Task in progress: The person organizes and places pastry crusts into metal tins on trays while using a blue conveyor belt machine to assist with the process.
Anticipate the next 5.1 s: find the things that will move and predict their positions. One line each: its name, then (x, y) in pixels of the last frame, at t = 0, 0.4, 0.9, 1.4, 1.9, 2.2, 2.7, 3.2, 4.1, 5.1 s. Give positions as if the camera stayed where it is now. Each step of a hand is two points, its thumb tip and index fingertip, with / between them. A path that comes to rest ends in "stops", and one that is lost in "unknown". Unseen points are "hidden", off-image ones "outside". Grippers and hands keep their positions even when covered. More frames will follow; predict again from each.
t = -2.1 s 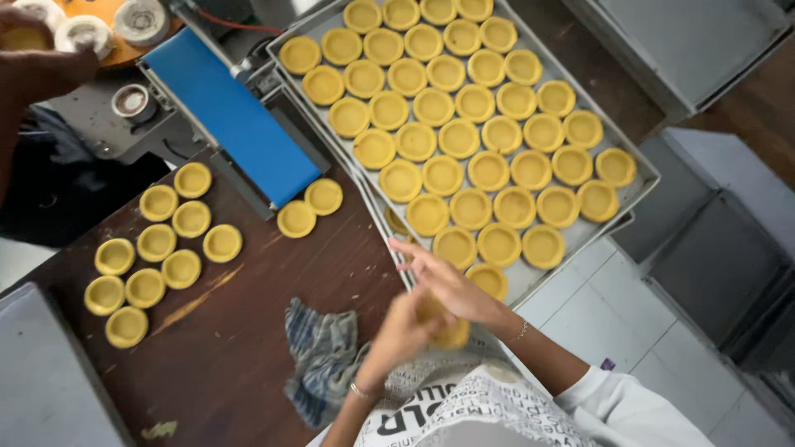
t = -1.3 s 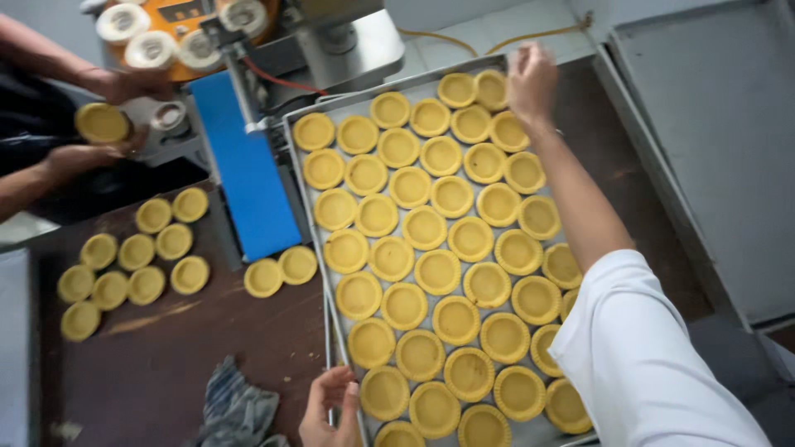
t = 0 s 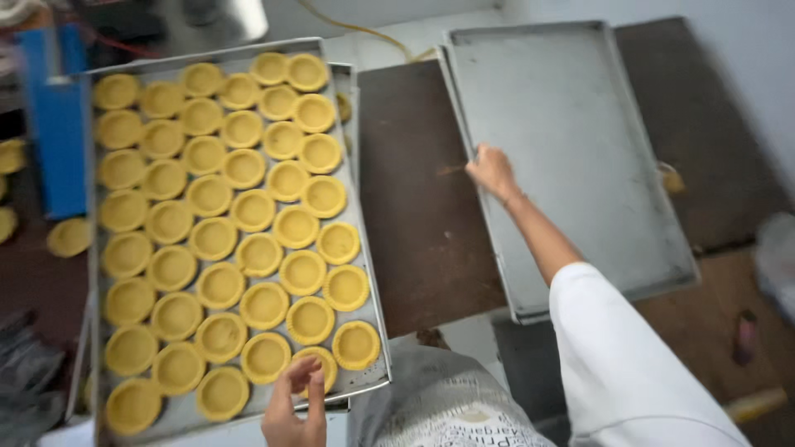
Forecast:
gray metal baking tray: (565, 161) (575, 142) (580, 180) (301, 265) (193, 321) (229, 285) (240, 261) (265, 244) stops
yellow pastry crust: (68, 237) (68, 237) (68, 237) (68, 237) (68, 237) (68, 237) (68, 237) (68, 237) outside (114, 373)
left hand: (315, 372)/(313, 362) (294, 404)/(293, 391) (437, 321)/(430, 299) (321, 321)/(306, 286) (87, 380)/(91, 335) (129, 314)/(111, 335) (125, 288)/(114, 297) (93, 261)/(98, 262) outside (137, 228)/(122, 235)
right hand: (473, 164)/(479, 161) (476, 102)/(482, 106) outside/(557, 16) (441, 125)/(424, 91) (422, 324)/(430, 355) (401, 329)/(410, 330) (388, 296)/(404, 323) (393, 291)/(400, 295) outside (99, 368)/(136, 353)

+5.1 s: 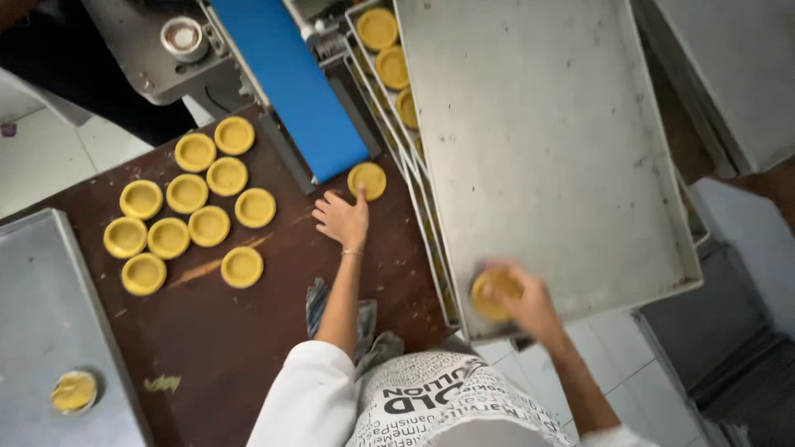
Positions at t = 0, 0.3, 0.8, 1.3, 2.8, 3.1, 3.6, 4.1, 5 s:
yellow pastry crust: (366, 181) (369, 215) (349, 366) (376, 349) (482, 257) stops
yellow pastry crust: (242, 267) (242, 267) (242, 267) (242, 267) (485, 193) (472, 209) stops
yellow pastry crust: (255, 207) (255, 207) (255, 207) (255, 207) (255, 207) (255, 207) (270, 218) (256, 190) (393, 147)
yellow pastry crust: (143, 273) (143, 273) (143, 273) (143, 273) (143, 273) (143, 273) (160, 285) (188, 232) (255, 333)
yellow pastry crust: (168, 237) (168, 237) (168, 237) (168, 237) (168, 237) (168, 237) (168, 237) (192, 235) (257, 335)
yellow pastry crust: (226, 176) (226, 176) (226, 176) (226, 176) (226, 176) (226, 176) (226, 176) (247, 194) (386, 147)
yellow pastry crust: (234, 135) (234, 135) (234, 135) (234, 135) (234, 135) (234, 135) (234, 135) (234, 135) (375, 148)
left hand: (363, 185)/(339, 198) (367, 230)/(353, 213) (375, 354)/(357, 321) (394, 351)/(380, 310) (245, 311)/(240, 297) (212, 328)/(198, 318) (195, 291)/(141, 269) (215, 253)/(194, 215) (265, 325)/(262, 304)
right hand: (475, 294)/(484, 278) (445, 309)/(453, 274) (345, 376)/(343, 305) (356, 377)/(352, 308) (485, 186)/(493, 165) (434, 203)/(461, 159) (277, 241)/(259, 191) (266, 213)/(247, 173) (370, 172)/(395, 133)

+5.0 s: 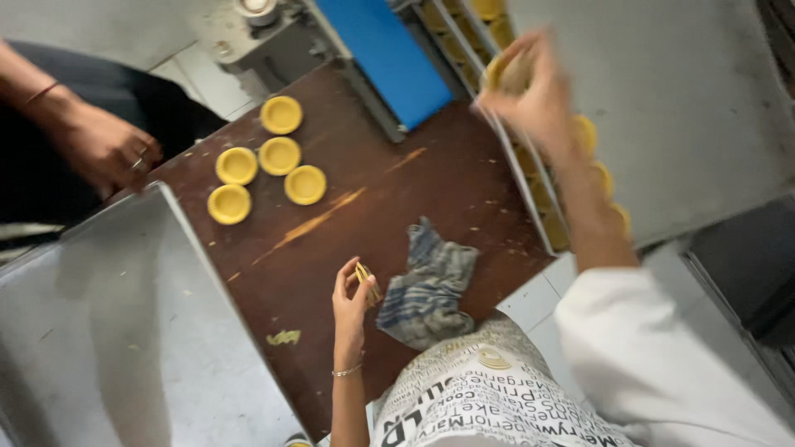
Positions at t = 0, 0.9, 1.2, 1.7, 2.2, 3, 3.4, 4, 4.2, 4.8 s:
yellow pastry crust: (507, 72) (601, 60) (634, 5) outside outside outside outside hidden hidden hidden
yellow pastry crust: (366, 283) outside outside outside outside outside outside hidden hidden hidden
yellow pastry crust: (369, 284) outside outside outside (524, 58) (537, 51) stops
yellow pastry crust: (502, 72) (594, 68) (602, 68) (602, 68) (612, 21) (517, 10) stops
yellow pastry crust: (496, 72) (547, 94) stops
yellow pastry crust: hidden hidden outside outside outside outside (453, 122) (532, 281) (558, 358) (615, 313)
left hand: (370, 277)/(360, 260) (546, 28)/outside outside (547, 36)/outside (520, 35)/(524, 1) (520, 48)/(531, 21) (432, 143)/(410, 163) (509, 288)/(489, 256) (533, 335)/(516, 307) (619, 310)/(604, 268)
right hand: (478, 105)/(512, 55) (586, 88)/(584, 52) (609, 44)/outside outside (579, 72)/(589, 30) outside outside (488, 303)/(506, 212) (515, 326)/(509, 254) (600, 277)/(569, 251)

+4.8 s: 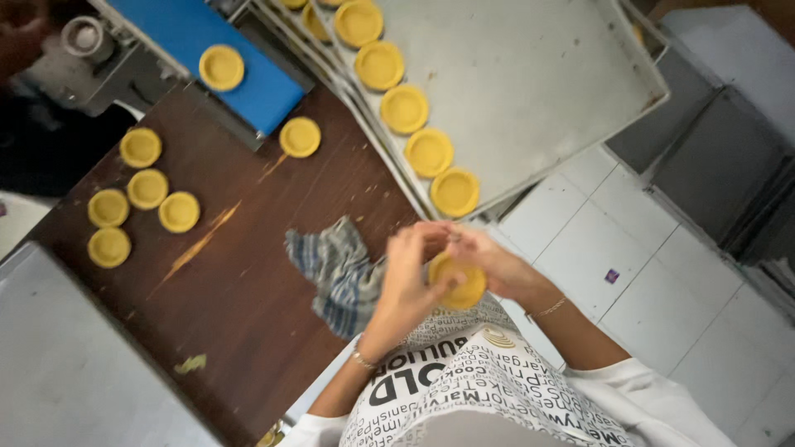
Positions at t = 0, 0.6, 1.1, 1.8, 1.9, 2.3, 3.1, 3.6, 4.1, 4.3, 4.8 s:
yellow pastry crust: (457, 281) (472, 145) stops
yellow pastry crust: (299, 137) (296, 142) (351, 236) (388, 329) (377, 283) (471, 120) (444, 101) stops
yellow pastry crust: (221, 67) (221, 67) (221, 67) (221, 67) (221, 67) (221, 67) (334, 272) (346, 298) (452, 49) (436, 58) (436, 58)
yellow pastry crust: hidden hidden hidden hidden hidden hidden (263, 108) (263, 108) (263, 108) (287, 112) (250, 234)
left hand: (470, 276)/(449, 236) (304, 140)/(287, 165) (354, 227)/(344, 221) (407, 320)/(398, 295) (399, 281)/(387, 258) (300, 172)/(287, 181) (382, 265)/(364, 234) (373, 293)/(363, 268) (299, 160)/(289, 177) (320, 150)/(295, 168) (360, 248)/(337, 211)
right hand: (443, 247)/(428, 224) (462, 195)/(463, 162) (375, 269)/(358, 223) (338, 321)/(326, 275) (360, 290)/(346, 245) (461, 75)/(442, 82) (314, 275)/(328, 201) (342, 315)/(334, 253) (454, 7)/(453, 11) (437, 26)/(438, 16) (281, 240)/(280, 175)

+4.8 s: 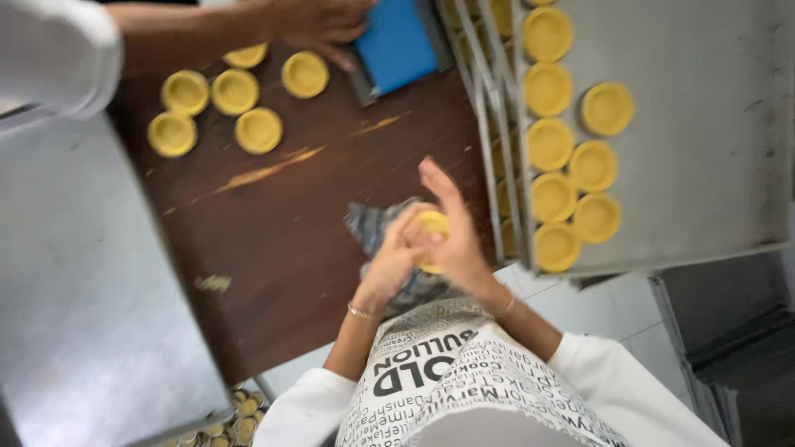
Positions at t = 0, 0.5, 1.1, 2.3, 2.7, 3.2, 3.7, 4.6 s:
yellow pastry crust: (431, 241) (367, 343) (619, 36) hidden hidden (678, 93) stops
yellow pastry crust: (258, 130) (258, 130) (271, 135) (245, 196) (214, 149) (278, 295) (361, 194) outside
yellow pastry crust: (171, 133) (171, 133) (171, 133) (171, 133) (203, 149) (275, 297) (367, 183) outside
yellow pastry crust: (235, 92) (235, 92) (235, 92) (235, 92) (235, 92) (273, 182) (654, 92) (618, 37)
yellow pastry crust: (246, 53) (246, 53) (246, 53) (246, 53) (265, 65) (274, 182) (666, 92) outside
yellow pastry crust: (304, 75) (304, 75) (304, 75) (274, 47) (268, 64) (277, 181) (680, 93) outside
left hand: (442, 252)/(437, 207) (407, 310)/(401, 289) (276, 155)/(270, 165) (263, 203)/(237, 183) (233, 163)/(197, 133) (300, 290)/(272, 272) (353, 178)/(368, 155) outside
right hand: (423, 241)/(428, 163) (349, 316)/(346, 258) (666, 2)/(643, 10) (291, 80)/(263, 30) (282, 94)/(253, 58) (282, 205)/(268, 160) (623, 127)/(660, 83) outside

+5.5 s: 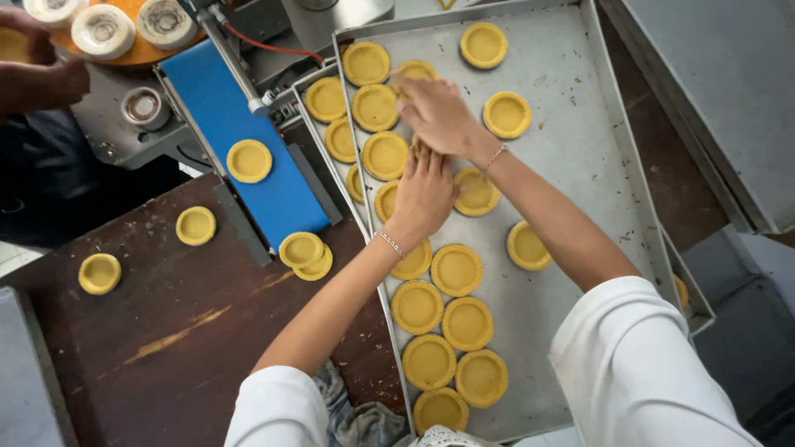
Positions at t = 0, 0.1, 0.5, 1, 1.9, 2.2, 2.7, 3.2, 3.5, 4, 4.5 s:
yellow pastry crust: (422, 147) (422, 147) (428, 123) (425, 133) (425, 133) hidden hidden hidden hidden hidden hidden
yellow pastry crust: (476, 191) (476, 191) (466, 190) (437, 175) (432, 171) (432, 171) hidden hidden hidden hidden hidden
yellow pastry crust: (507, 114) (507, 114) (507, 114) (507, 114) (520, 135) (548, 354) (520, 391) stops
yellow pastry crust: (314, 262) (314, 262) (314, 262) (314, 262) (314, 262) (314, 262) (307, 300) outside outside (536, 349) (505, 359)
yellow pastry crust: (301, 250) (301, 250) (301, 250) (301, 250) (301, 250) (301, 250) (313, 274) (283, 306) (283, 306) (283, 306) (302, 314)
left hand: (461, 186)/(448, 145) (458, 186)/(447, 148) (449, 163)/(438, 133) (444, 201)/(445, 173) (302, 348)/(307, 320) (286, 341)/(273, 327) (315, 297)/(304, 289) outside outside/(331, 443) (275, 302)/(250, 307) (297, 301)/(285, 305)
right hand: (397, 99)/(392, 75) (396, 105)/(387, 75) (457, 195)/(456, 175) (452, 216)/(462, 188) (497, 180)/(507, 143) (500, 389)/(526, 349) outside outside/(263, 433) outside/(300, 439) (554, 317)/(551, 303) (479, 373)/(498, 340)

